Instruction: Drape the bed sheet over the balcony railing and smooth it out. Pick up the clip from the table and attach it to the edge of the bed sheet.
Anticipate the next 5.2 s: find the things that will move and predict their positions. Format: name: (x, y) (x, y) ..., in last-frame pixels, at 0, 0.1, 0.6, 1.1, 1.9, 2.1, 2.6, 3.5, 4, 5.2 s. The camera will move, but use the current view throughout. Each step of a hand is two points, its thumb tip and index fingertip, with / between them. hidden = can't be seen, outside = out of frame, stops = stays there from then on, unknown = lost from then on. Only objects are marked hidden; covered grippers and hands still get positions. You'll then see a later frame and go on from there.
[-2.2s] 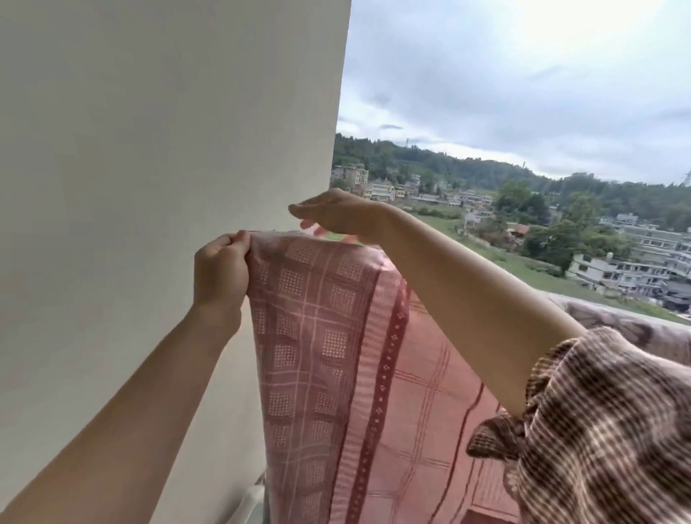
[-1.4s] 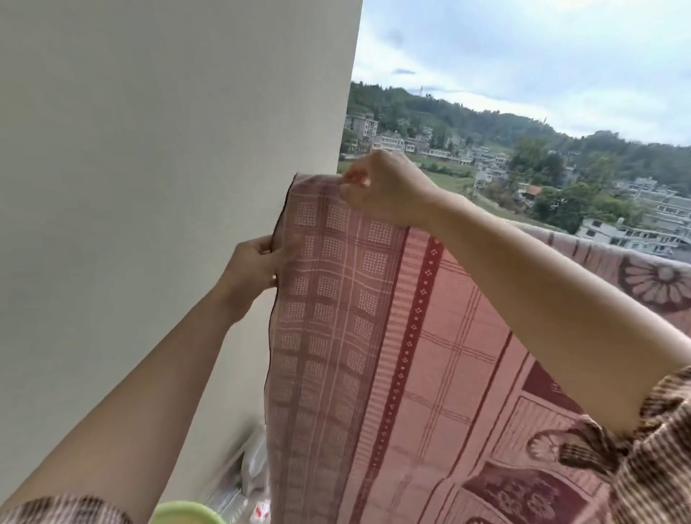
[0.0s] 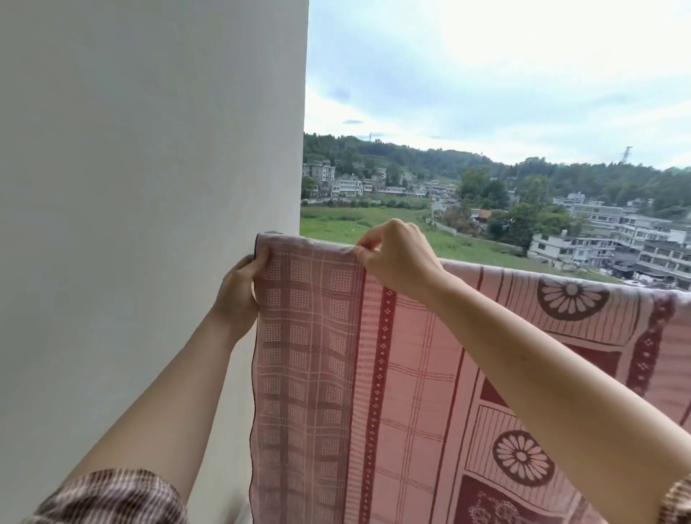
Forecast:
pink patterned bed sheet: (443, 384) (446, 383) (475, 391) hidden hidden hidden hidden hidden hidden hidden
left hand: (267, 244)/(284, 252) (264, 240)/(286, 243) (261, 247)/(259, 251) (583, 388)/(585, 356) outside outside unknown
right hand: (365, 248)/(367, 258) (363, 246)/(366, 256) (372, 259)/(392, 262) (662, 400)/(661, 376) unknown

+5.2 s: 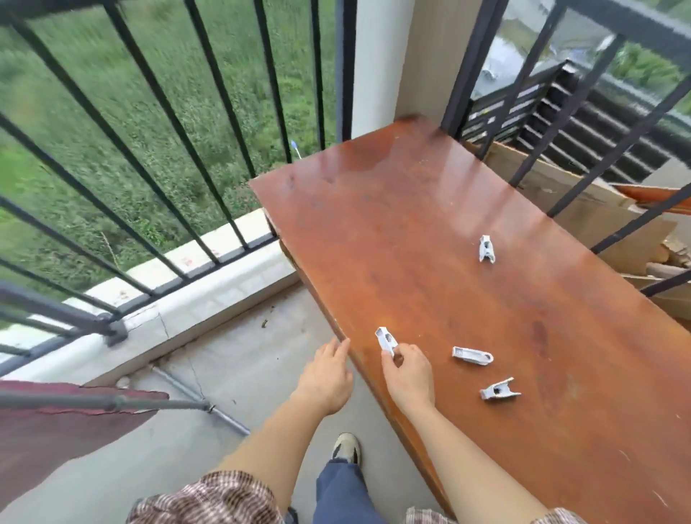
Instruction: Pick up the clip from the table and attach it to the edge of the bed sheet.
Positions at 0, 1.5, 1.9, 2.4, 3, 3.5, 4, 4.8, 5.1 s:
pink patterned bed sheet: (59, 432) outside outside outside hidden hidden hidden (224, 378) (224, 378)
silver clip: (387, 341) outside outside outside outside outside outside outside outside
left hand: (347, 364)/(345, 334) outside outside outside outside outside outside outside (28, 277)/(55, 258)
right hand: (388, 351)/(391, 366) outside outside outside outside outside outside outside (102, 299)/(106, 288)

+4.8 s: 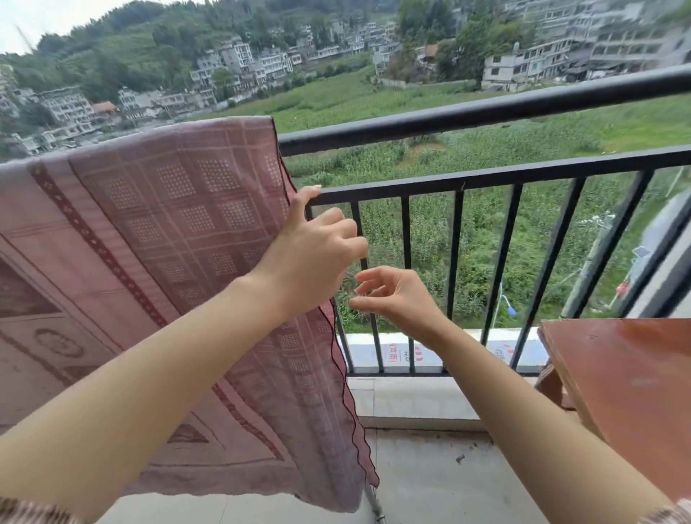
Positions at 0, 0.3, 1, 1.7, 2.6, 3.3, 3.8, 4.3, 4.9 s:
pink patterned bed sheet: (173, 303) (173, 303) (173, 303) (173, 303) (173, 303) (275, 347) (276, 364) (267, 372) (261, 368)
silver clip: hidden outside outside outside (468, 454) (403, 446) (393, 447) (376, 433) (369, 434)
left hand: (337, 257)/(352, 258) (445, 358)/(458, 350) outside outside (428, 455)/(430, 441) (361, 406)/(363, 409) (358, 407)/(360, 411) (362, 416)/(361, 411) (361, 412)/(370, 408)
right hand: (350, 305)/(355, 281) (477, 397)/(479, 388) outside outside (464, 461)/(489, 475) (403, 444)/(411, 454) (392, 452)/(401, 453) (386, 435)/(386, 431) (367, 439)/(371, 421)

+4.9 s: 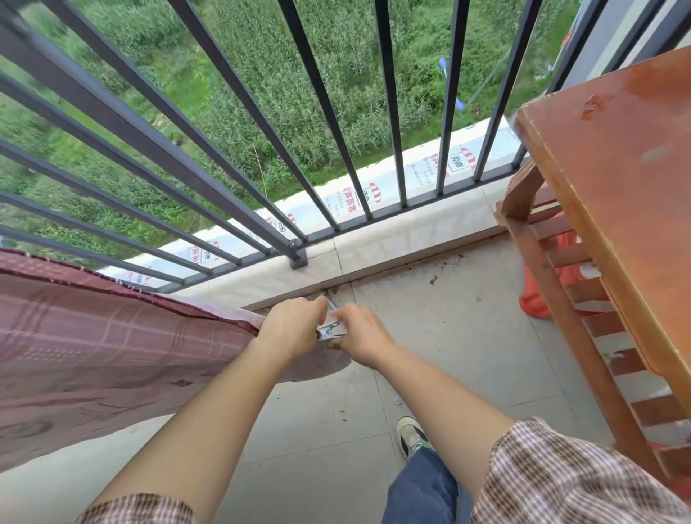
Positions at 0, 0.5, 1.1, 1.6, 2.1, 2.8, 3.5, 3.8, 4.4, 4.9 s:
pink patterned bed sheet: (108, 351) (38, 187) stops
silver clip: outside outside outside outside outside (293, 438) outside outside outside outside
left hand: (309, 320)/(319, 309) (428, 342)/(434, 331) outside outside outside (250, 494)/(243, 454) outside outside outside outside
right hand: (328, 340)/(328, 316) (474, 352)/(479, 344) outside outside outside (299, 454)/(307, 426) outside outside outside outside

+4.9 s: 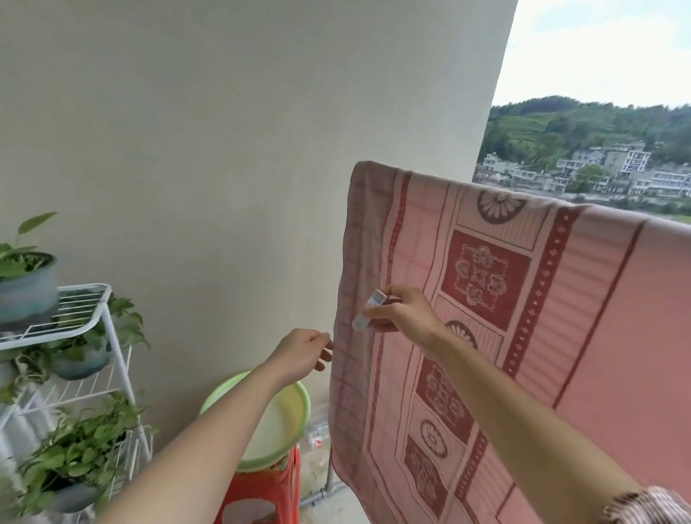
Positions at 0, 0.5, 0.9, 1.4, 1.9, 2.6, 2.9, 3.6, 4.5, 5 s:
pink patterned bed sheet: (507, 346) (507, 346) (507, 346) (448, 313) (464, 320) (459, 321) (458, 321) (448, 310) (453, 312) (454, 310)
silver clip: (369, 309) (318, 261) (313, 266) (324, 262) (333, 263) (344, 266) (345, 271) (342, 270) (345, 262) (348, 264)
left hand: (324, 336)/(333, 352) (313, 263)/(322, 282) (309, 268)/(308, 273) (320, 266)/(322, 267) (326, 266)/(332, 267) (339, 268)/(347, 272) (341, 273)/(349, 277) (337, 274)/(341, 279) (338, 261)/(343, 258) (340, 261)/(347, 257)
right hand: (366, 312)/(371, 307) (319, 266)/(322, 259) (316, 273)/(313, 265) (344, 255)/(344, 252) (354, 257)/(362, 257) (363, 243)/(356, 246) (359, 239)/(353, 242) (347, 248)/(337, 240) stops

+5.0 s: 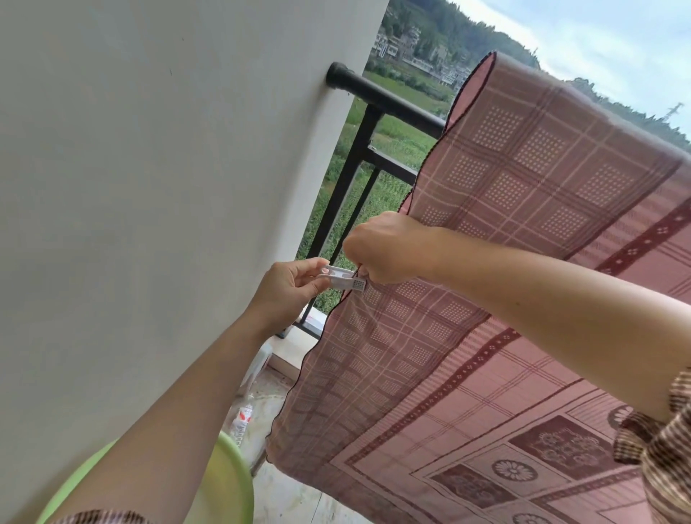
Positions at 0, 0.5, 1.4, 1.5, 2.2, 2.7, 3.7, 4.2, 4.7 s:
pink patterned bed sheet: (497, 313) (499, 303) outside stops
left hand: (330, 280)/(327, 259) (348, 310)/(306, 273) outside outside outside outside outside outside outside
right hand: (365, 254)/(372, 260) (366, 305)/(356, 301) outside outside outside outside outside outside outside

